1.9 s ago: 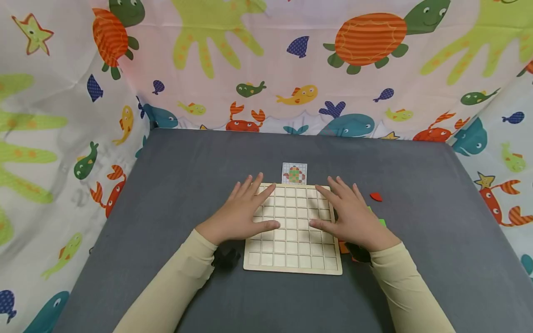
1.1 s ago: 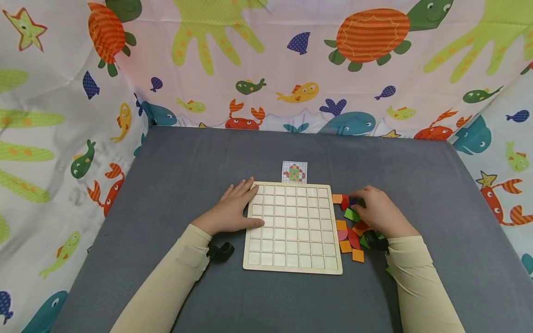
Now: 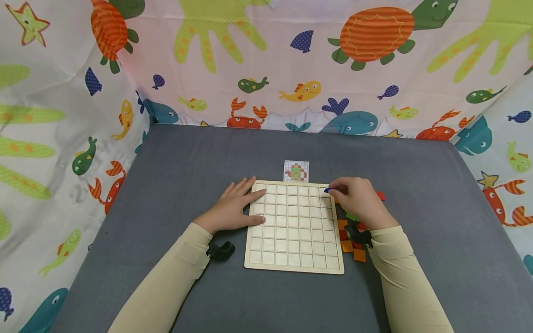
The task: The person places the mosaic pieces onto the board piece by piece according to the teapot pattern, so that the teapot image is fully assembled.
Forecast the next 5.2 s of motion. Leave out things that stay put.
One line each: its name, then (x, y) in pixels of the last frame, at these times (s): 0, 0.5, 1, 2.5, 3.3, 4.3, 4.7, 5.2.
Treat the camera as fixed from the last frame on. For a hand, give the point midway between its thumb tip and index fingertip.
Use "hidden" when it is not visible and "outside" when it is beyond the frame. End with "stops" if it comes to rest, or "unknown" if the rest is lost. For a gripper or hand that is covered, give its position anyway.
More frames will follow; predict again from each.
blue semicircle tile: (327, 191) (295, 189) stops
orange square tile: (340, 198) (340, 198) (340, 198) hidden (338, 199) (325, 195) (303, 198) (292, 199)
right hand: (329, 191) (297, 191) (293, 191) (315, 194) (336, 198) (323, 197) (304, 197) (293, 198)

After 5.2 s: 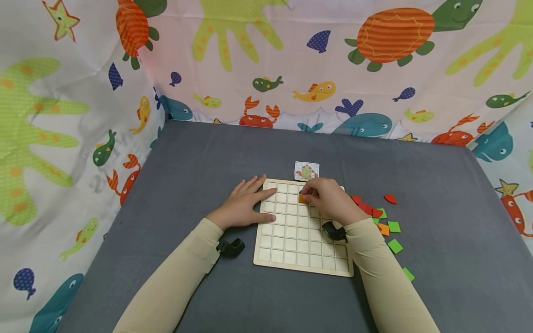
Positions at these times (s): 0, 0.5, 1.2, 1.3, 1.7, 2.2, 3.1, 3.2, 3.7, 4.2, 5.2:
red quarter-circle tile: (356, 200) (356, 200) hidden hidden hidden (354, 201) (357, 196) (357, 196) (359, 195) (349, 185) (318, 198)
right hand: (304, 197) (303, 198) (317, 195) (324, 193) (343, 191) (351, 197) (355, 192) (355, 191) (357, 193) (348, 187) (320, 198)

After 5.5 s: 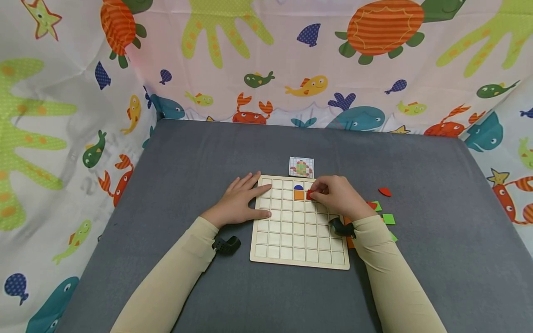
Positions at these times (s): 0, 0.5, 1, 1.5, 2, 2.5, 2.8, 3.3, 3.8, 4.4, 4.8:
red quarter-circle tile: (358, 201) (358, 201) (358, 201) (358, 201) (358, 201) (354, 200) (351, 200) (344, 194) (321, 191) (290, 191) (287, 191)
right hand: (311, 194) (309, 195) (309, 195) (324, 189) (345, 189) (352, 201) (350, 201) (345, 192) (324, 189) (294, 190) (289, 190)

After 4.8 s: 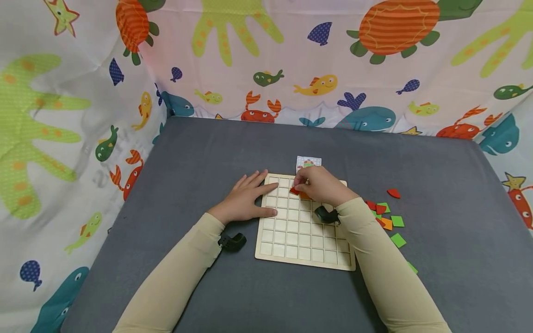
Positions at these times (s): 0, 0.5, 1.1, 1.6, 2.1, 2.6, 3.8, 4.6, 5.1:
green square tile: (363, 212) (363, 212) (363, 212) (363, 212) (363, 212) (361, 211) (340, 204) (319, 203) (317, 205)
right hand: (297, 189) (294, 191) (299, 191) (320, 191) (344, 199) (357, 209) (344, 203) (323, 203) (321, 205)

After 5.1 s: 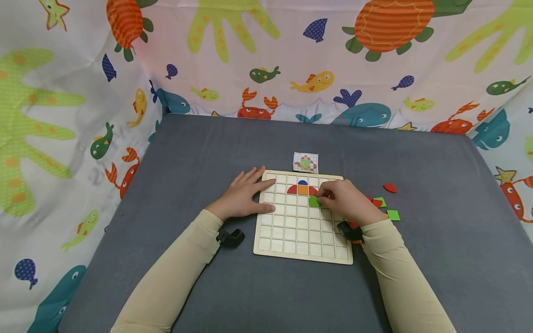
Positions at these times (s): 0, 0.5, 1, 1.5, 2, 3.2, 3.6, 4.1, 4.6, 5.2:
green square tile: (380, 202) (380, 202) (380, 202) (380, 202) (380, 202) (379, 198) (375, 190) (352, 189) (330, 190) (306, 197)
right hand: (318, 201) (318, 202) (317, 205) (337, 196) (370, 191) (381, 197) (378, 188) (356, 189) (336, 190) (312, 196)

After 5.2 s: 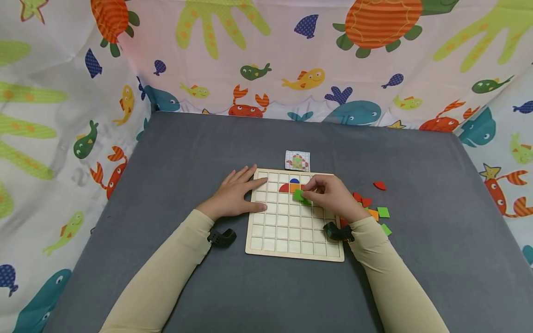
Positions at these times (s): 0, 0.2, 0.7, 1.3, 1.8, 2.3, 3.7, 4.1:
right hand: (304, 194) (302, 196) (300, 197) (300, 198) (301, 199) (311, 193) (359, 200) (364, 203)

